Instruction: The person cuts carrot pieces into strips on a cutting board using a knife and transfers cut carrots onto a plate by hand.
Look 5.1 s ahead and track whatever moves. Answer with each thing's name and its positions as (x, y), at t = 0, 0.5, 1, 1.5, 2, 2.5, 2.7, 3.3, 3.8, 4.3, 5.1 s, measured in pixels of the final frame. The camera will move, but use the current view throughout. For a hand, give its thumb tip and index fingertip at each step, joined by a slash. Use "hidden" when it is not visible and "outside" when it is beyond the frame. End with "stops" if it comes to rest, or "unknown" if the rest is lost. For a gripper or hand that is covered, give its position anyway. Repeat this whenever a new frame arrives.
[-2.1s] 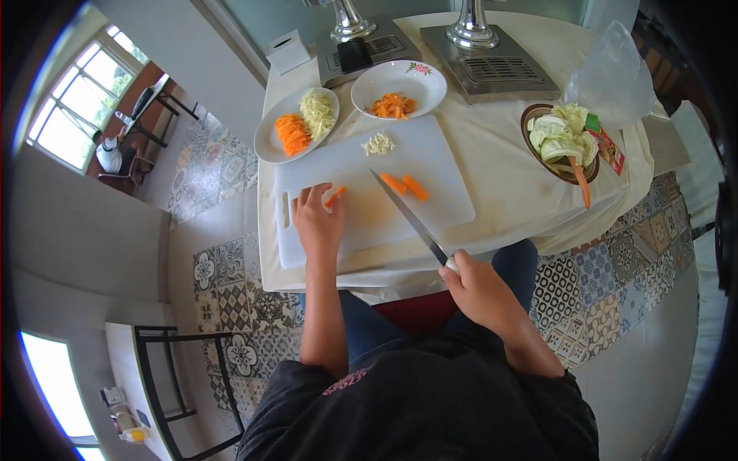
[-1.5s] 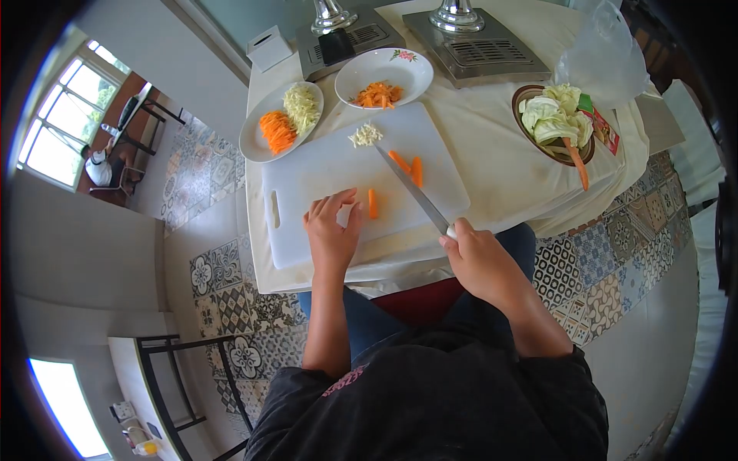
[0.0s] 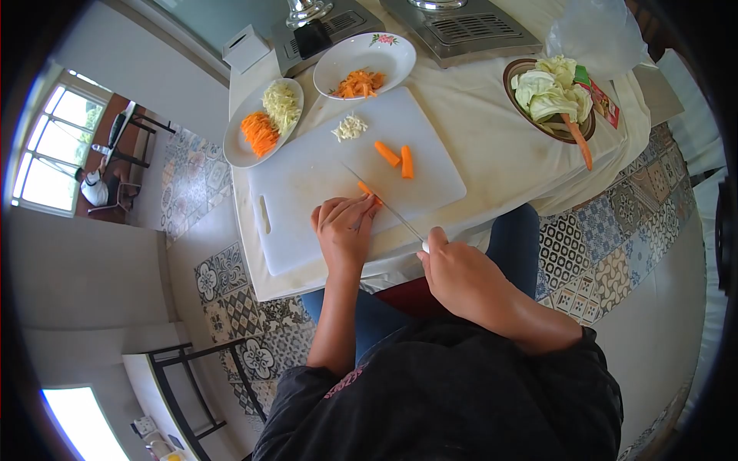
white-handled kitchen knife: (404, 222) (401, 220) (408, 199) (424, 183) (402, 197) (379, 218) (378, 218) (378, 213) (384, 223) (376, 207) (381, 215)
carrot piece: (369, 194) (368, 193) (364, 194) (369, 193) (345, 201) (342, 200) (341, 200) (342, 199) (343, 203) (333, 201) (326, 209)
left hand: (373, 206)/(369, 199) (371, 207)/(367, 199) (371, 207)/(365, 199) (366, 198)/(362, 190) (346, 211)/(339, 200) (347, 213)/(336, 202) (347, 212)/(339, 204) (349, 210)/(342, 205) (348, 214)/(340, 206) (336, 217)/(326, 207) (316, 212)/(308, 198)
right hand: (422, 255)/(440, 256) (422, 245)/(437, 245) (437, 229)/(453, 221) (450, 211)/(471, 208) (435, 226)/(452, 221) (404, 246)/(423, 240) (404, 246)/(423, 239) (404, 239)/(423, 230) (411, 247)/(424, 239) (404, 234)/(419, 223) (409, 247)/(424, 236)

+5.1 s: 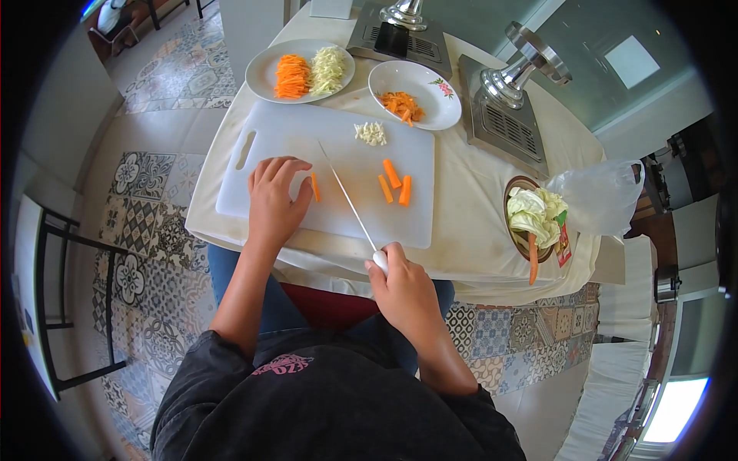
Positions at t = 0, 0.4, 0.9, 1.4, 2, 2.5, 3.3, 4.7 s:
white-handled kitchen knife: (361, 224) (357, 223) (369, 221) (354, 221) (352, 223) (344, 208) (347, 212) (432, 222)
carrot piece: (316, 187) (320, 186) (322, 184) (332, 185) (332, 185) (332, 188) (337, 185) (320, 177)
left hand: (304, 183)/(307, 166) (314, 194)/(315, 184) (316, 194)/(313, 185) (329, 200)/(328, 188) (330, 196)/(330, 188) (329, 196)/(327, 189) (316, 201)/(332, 179) (377, 200)/(391, 190)
right hand: (369, 264)/(384, 262) (365, 264)/(381, 265) (375, 261)/(390, 264) (362, 257)/(377, 261) (361, 259)/(377, 266) (352, 244)/(368, 249) (360, 253)/(376, 250) (433, 265)/(442, 273)

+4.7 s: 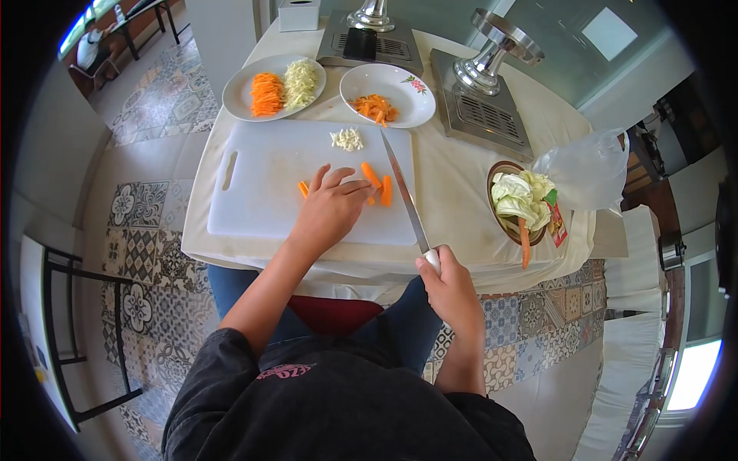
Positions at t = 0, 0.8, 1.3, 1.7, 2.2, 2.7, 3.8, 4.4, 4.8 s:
white-handled kitchen knife: (414, 218) (396, 226) (359, 223) (356, 226) (352, 216) (351, 219) (356, 222) (345, 214) (357, 206)
split carrot piece: (370, 196) (325, 186) stops
left hand: (358, 204)/(370, 192) (327, 201)/(333, 192) (323, 201)/(324, 185) (325, 200)/(324, 189) stops
right hand: (419, 260)/(431, 267) (406, 264)/(419, 270) (370, 258)/(385, 262) (367, 262)/(384, 266) (365, 245)/(381, 250) (369, 253)/(380, 255) (371, 256)/(386, 258) (360, 248)/(374, 247) (371, 243)/(387, 241)

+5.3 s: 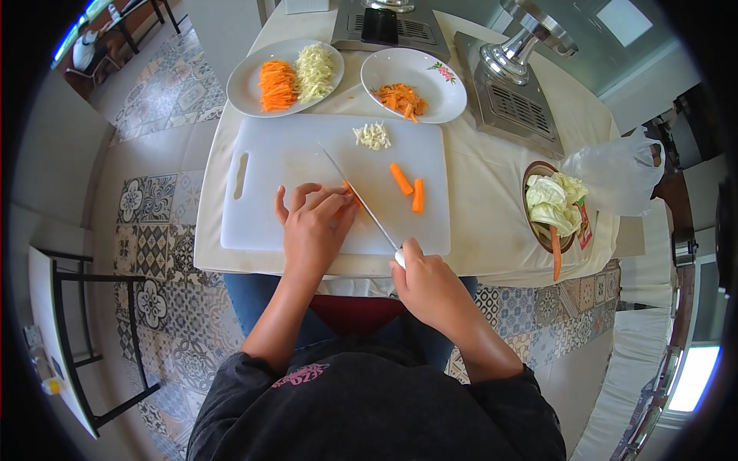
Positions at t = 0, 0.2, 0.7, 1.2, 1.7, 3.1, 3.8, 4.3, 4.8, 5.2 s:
white-handled kitchen knife: (378, 225) (380, 226) (373, 221) (383, 227) (388, 226) (392, 222) (389, 222) (398, 222) (386, 223) (380, 223)
right hand: (394, 264)/(409, 263) (396, 263)/(412, 263) (389, 258)/(403, 257) (404, 268)/(416, 265) (405, 266)/(423, 266) (409, 252)/(427, 252) (412, 258)/(424, 253) (417, 260)/(431, 256) (403, 258)/(418, 255) (398, 262)/(412, 260)

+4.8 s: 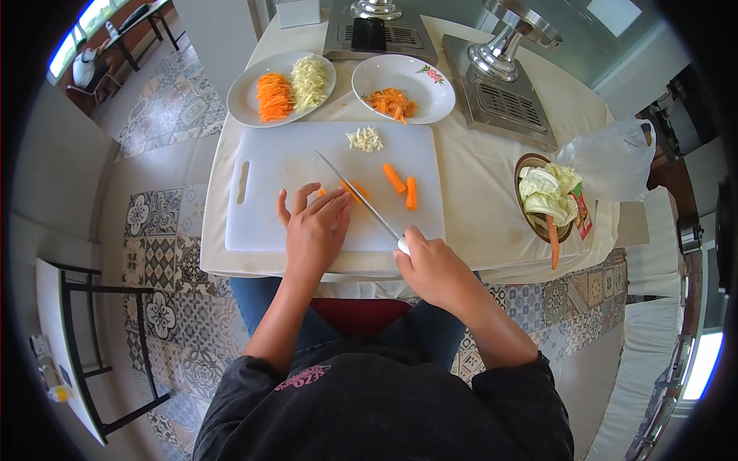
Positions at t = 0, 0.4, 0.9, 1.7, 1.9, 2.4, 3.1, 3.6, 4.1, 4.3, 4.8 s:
white-handled kitchen knife: (379, 219) (374, 220) (372, 213) (398, 223) (386, 220) (380, 219) (382, 227) (399, 225) (419, 219) (424, 221) (428, 226)
split carrot piece: (354, 192) (356, 192) (356, 191) (374, 198) (364, 192) stops
left hand: (343, 208)/(346, 197) (344, 210)/(348, 197) (343, 211)/(349, 198) (342, 208)/(345, 192) (345, 211)/(354, 195) (346, 200)/(353, 189) (342, 198)/(350, 180) (303, 186)/(302, 171) (335, 202)/(331, 190) (346, 198)/(345, 192) (347, 182)/(357, 178)
right hand: (398, 252)/(413, 249) (393, 256)/(407, 254) (390, 247)/(405, 244) (421, 257)/(433, 248) (412, 254)/(423, 240) (406, 253)/(417, 241) (405, 259)/(418, 248) (411, 262)/(417, 272) (428, 257)/(434, 268) (433, 260)/(437, 269) (436, 264)/(438, 273)

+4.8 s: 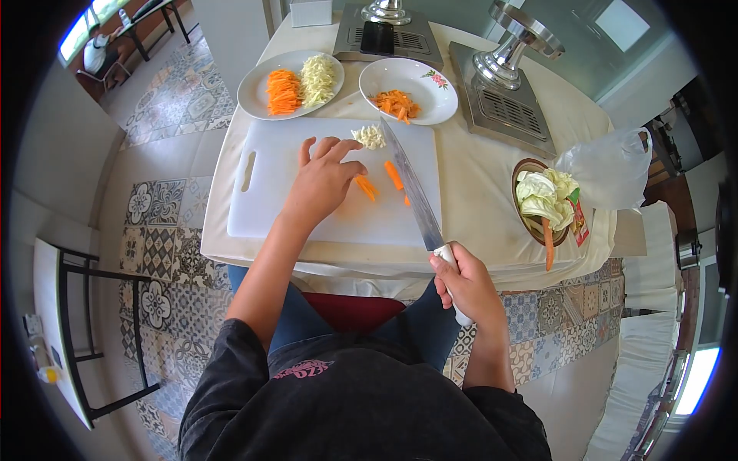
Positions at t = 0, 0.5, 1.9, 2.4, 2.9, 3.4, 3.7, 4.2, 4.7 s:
white-handled kitchen knife: (426, 220) (390, 223) (360, 236) (352, 234) (364, 232) (368, 235) (371, 238) (356, 232) (356, 235)
left hand: (350, 175)/(360, 173) (328, 197)/(321, 182) (321, 214)/(317, 206) (322, 213)/(320, 209) (320, 213)/(314, 216) (311, 209)/(315, 203) (316, 213)/(318, 207) (319, 219)/(322, 213) (320, 218)/(322, 212)
right hand: (432, 257)/(433, 267) (402, 263)/(410, 268) (378, 275)/(392, 274) (369, 272)/(387, 272) (379, 270)/(394, 269) (384, 275)/(403, 275) (390, 281)/(405, 278) (378, 265)/(395, 264) (377, 267)/(392, 265)

